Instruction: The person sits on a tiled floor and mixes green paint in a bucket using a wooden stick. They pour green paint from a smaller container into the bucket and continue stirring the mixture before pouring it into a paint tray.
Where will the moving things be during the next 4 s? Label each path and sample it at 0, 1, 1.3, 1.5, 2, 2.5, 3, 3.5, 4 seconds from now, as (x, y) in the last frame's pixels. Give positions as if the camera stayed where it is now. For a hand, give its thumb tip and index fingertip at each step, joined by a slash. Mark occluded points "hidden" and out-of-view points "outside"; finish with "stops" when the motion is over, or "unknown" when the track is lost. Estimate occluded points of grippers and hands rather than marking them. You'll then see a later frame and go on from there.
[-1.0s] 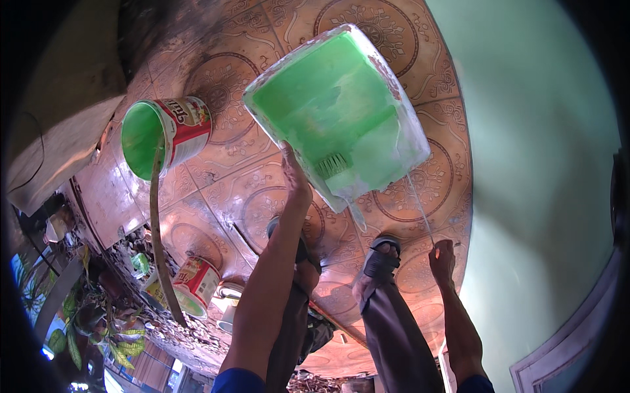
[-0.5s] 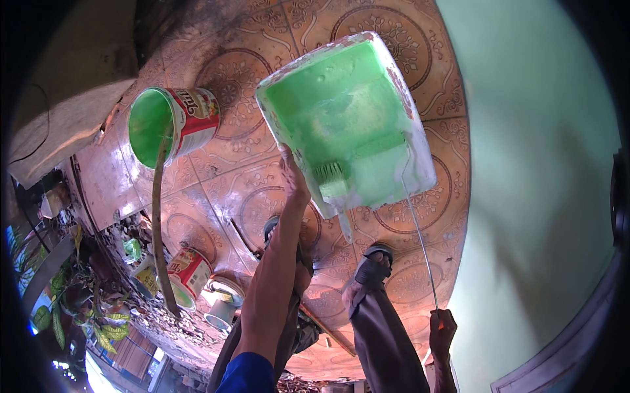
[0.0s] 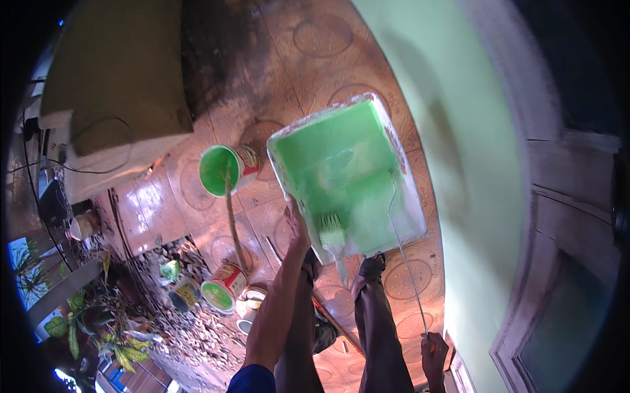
paint tray with green paint: (346, 177) (416, 329) (412, 348) (414, 360) (408, 392) outside outside outside outside
paint roller with long wire handle: (405, 257) outside outside outside outside outside outside outside outside
paintbrush with pale handle: (334, 242) (320, 365) (324, 365) (343, 367) (383, 387) outside outside outside outside
left hand: (286, 195)/(300, 194) (358, 306)/(365, 293) (406, 316)/(391, 307) (428, 329)/(407, 322) (449, 372)/(430, 363) outside/(439, 392) outside outside outside
right hand: (425, 341)/(424, 338) outside outside outside outside outside outside outside outside

